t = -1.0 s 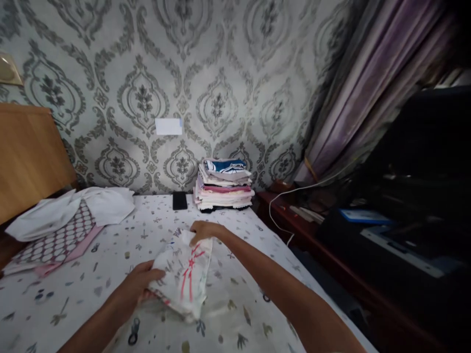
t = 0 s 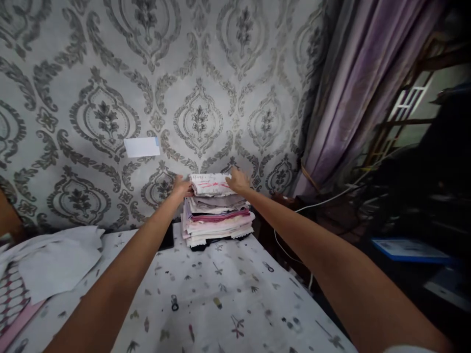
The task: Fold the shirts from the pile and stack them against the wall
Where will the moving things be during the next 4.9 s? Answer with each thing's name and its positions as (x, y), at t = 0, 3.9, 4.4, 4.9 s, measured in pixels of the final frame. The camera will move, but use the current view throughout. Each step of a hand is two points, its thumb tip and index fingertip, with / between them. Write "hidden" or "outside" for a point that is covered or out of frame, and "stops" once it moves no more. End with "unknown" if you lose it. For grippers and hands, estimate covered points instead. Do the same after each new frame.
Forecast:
plain white shirt: (46, 261) (168, 323) outside outside
left hand: (195, 180)/(185, 173) outside unknown
right hand: (220, 175)/(222, 171) outside outside unknown

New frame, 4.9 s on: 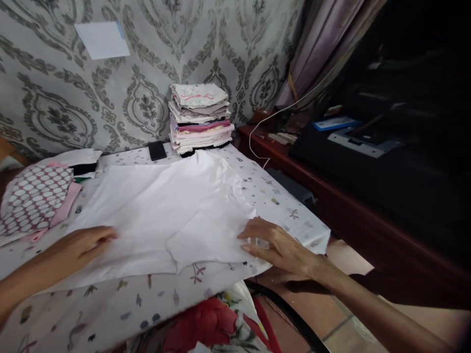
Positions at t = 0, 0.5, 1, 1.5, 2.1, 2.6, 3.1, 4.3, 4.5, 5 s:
plain white shirt: (166, 218) (163, 220) (175, 220) (179, 217) (173, 217) (166, 218) (158, 228) (159, 226) (168, 220) (167, 223)
left hand: (110, 240)/(116, 238) (166, 208)/(169, 210) (126, 173)/(128, 170) (121, 170)/(125, 167) (120, 168)/(124, 165) (107, 163)/(108, 165) (106, 188)/(103, 189) (199, 211)/(205, 211) (156, 194)/(160, 196) (97, 187)/(104, 188)
right hand: (241, 246)/(237, 242) (251, 271)/(254, 273) (208, 159)/(208, 153) (219, 146)/(219, 153) (206, 139)/(211, 142) (204, 136)/(208, 138) (224, 178)/(220, 180) (237, 170)/(232, 169) (223, 173)/(220, 174) (206, 203)/(203, 208)

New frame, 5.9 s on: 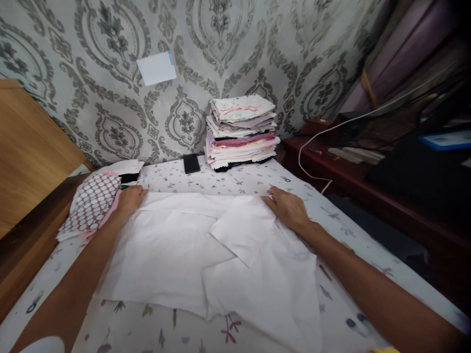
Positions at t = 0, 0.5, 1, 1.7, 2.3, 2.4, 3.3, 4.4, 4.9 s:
plain white shirt: (199, 250) (205, 241) (202, 241) (198, 241) (203, 240) (204, 239) (191, 239) (194, 246) (192, 222)
left hand: (146, 190)/(143, 194) (147, 184)/(141, 185) (216, 206)/(215, 192) (149, 200)/(145, 190) (243, 206)/(238, 191) (230, 203)/(225, 189) (220, 280)/(219, 261) (154, 277)/(168, 271) (118, 218)/(116, 218)
right hand: (265, 196)/(268, 196) (274, 191)/(279, 192) (238, 207)/(237, 194) (262, 201)/(259, 191) (272, 204)/(271, 193) (271, 203)/(270, 192) (272, 269)/(273, 246) outside (249, 198)/(248, 183)

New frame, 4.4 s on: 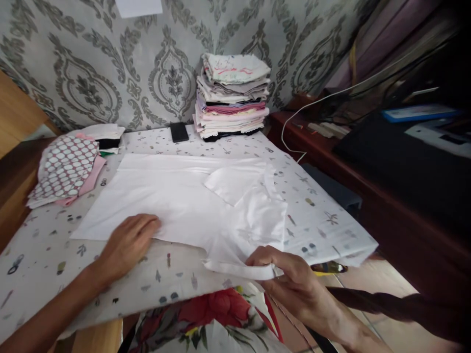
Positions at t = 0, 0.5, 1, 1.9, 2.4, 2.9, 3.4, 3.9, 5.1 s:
plain white shirt: (188, 201) (184, 182) (191, 183) (194, 181) (193, 183) (198, 181) (194, 181) (191, 179) (187, 183)
left hand: (149, 232)/(161, 226) (102, 180)/(100, 182) (111, 178)/(106, 183) (116, 177)/(111, 183) (221, 165)/(219, 163) (226, 156)/(220, 156) (220, 161)/(221, 162) (223, 162)/(222, 160) (265, 171)/(268, 162)
right hand: (255, 269)/(252, 275) (241, 155)/(240, 143) (275, 180)/(276, 196) (277, 202)/(284, 215) (291, 217)/(284, 217) (291, 216)/(287, 216) (293, 218)/(289, 220) (294, 212)/(290, 203) (276, 167)/(268, 162)

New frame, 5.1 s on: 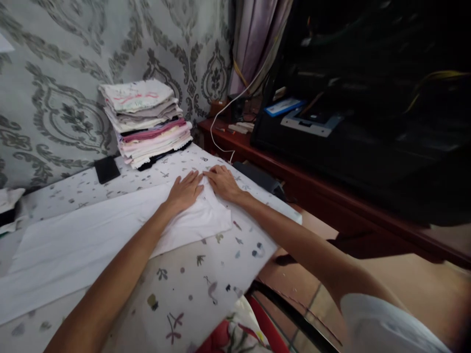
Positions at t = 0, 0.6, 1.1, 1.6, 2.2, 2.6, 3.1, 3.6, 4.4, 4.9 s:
plain white shirt: (121, 235) (117, 239) (138, 227) (137, 226) (133, 229) (130, 226) (140, 220) (138, 225) (138, 227) (154, 219)
left hand: (202, 187)/(203, 176) (201, 200)/(203, 188) (131, 247)/(136, 224) (2, 287)/(17, 274) (33, 269)/(41, 248) (70, 270)/(74, 241) (40, 250)/(43, 235) (19, 251)/(22, 242) unknown
right hand: (210, 179)/(203, 176) (226, 233)/(215, 225) (157, 213)/(156, 202) (167, 200)/(163, 193) (156, 205)/(151, 201) (130, 236)/(128, 218) (65, 260)/(79, 231) (14, 279)/(24, 258) (78, 219)/(72, 221) (103, 203)/(79, 211)

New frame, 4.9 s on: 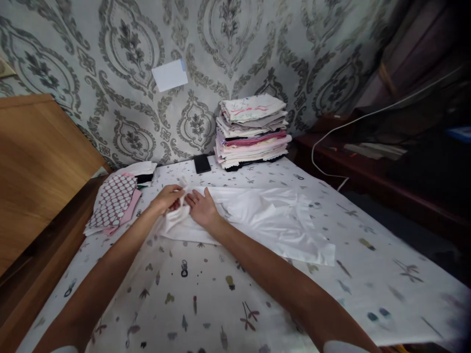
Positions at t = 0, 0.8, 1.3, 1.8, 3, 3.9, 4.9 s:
left hand: (184, 191)/(183, 192) (181, 245)/(185, 228) (175, 226)/(174, 231) (178, 232)/(178, 235) (183, 231)/(186, 214) (187, 238)/(192, 222) (187, 220)/(182, 221)
right hand: (205, 187)/(188, 187) (195, 191)/(189, 190) (194, 192)/(189, 190) (193, 200)/(191, 199) (195, 205)/(192, 203) (188, 205)/(189, 194) (202, 186)/(203, 185)

